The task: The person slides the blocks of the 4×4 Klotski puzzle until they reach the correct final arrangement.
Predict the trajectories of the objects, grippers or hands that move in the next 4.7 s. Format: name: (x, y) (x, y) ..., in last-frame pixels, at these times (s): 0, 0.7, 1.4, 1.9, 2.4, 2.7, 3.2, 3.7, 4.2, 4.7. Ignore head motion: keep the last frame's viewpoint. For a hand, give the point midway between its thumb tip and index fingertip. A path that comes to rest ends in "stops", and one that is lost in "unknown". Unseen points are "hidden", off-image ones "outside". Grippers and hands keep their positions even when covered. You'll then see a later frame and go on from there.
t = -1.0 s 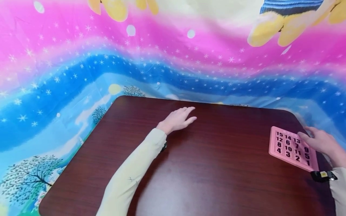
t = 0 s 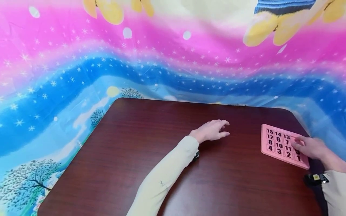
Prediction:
pink sliding number puzzle: (284, 146) (265, 144) (245, 146) (230, 148) (216, 151) (209, 153) (202, 154) stops
left hand: (231, 130) (245, 136) (232, 144) (217, 148) (203, 151) unknown
right hand: (296, 142) (276, 142) (254, 143) (242, 147) (229, 151) (222, 154) (217, 159) (217, 161) (215, 159) (213, 160)

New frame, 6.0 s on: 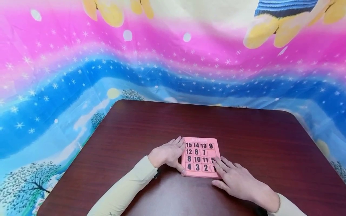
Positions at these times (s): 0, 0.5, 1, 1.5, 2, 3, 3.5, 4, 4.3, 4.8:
right hand: (214, 173) (215, 171) (214, 165) (216, 164) (219, 179) (215, 175) (206, 182) (208, 183) (215, 183) (205, 182)

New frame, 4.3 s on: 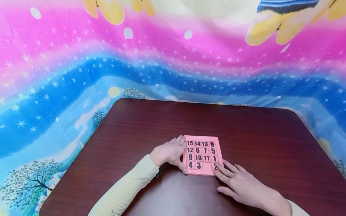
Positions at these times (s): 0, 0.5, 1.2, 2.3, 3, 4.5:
right hand: (216, 181) (206, 180) (200, 178) (195, 178) (205, 178) (195, 177)

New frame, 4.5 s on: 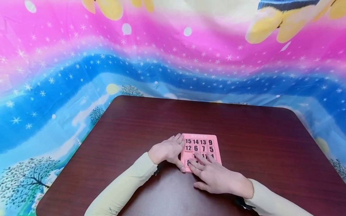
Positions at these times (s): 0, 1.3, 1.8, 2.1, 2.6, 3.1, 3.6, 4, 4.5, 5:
right hand: (193, 175) (191, 166) (191, 150) (190, 152) (193, 154) unknown

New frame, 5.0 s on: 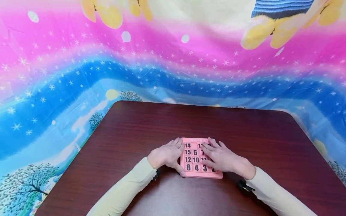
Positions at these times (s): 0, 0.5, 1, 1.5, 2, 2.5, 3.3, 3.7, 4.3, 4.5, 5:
right hand: (203, 155) (197, 155) (211, 154) (212, 155) (206, 155) (212, 163) (211, 159) (211, 159) (210, 155) (212, 158) (214, 170)

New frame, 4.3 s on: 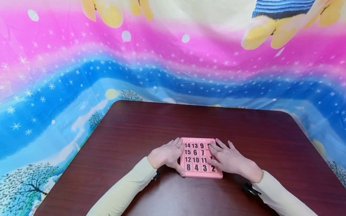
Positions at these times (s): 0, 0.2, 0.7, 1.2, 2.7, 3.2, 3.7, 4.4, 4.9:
right hand: (210, 155) (212, 157) (214, 170) (213, 169) (216, 184) (215, 181) (214, 174) (205, 181) (209, 181)

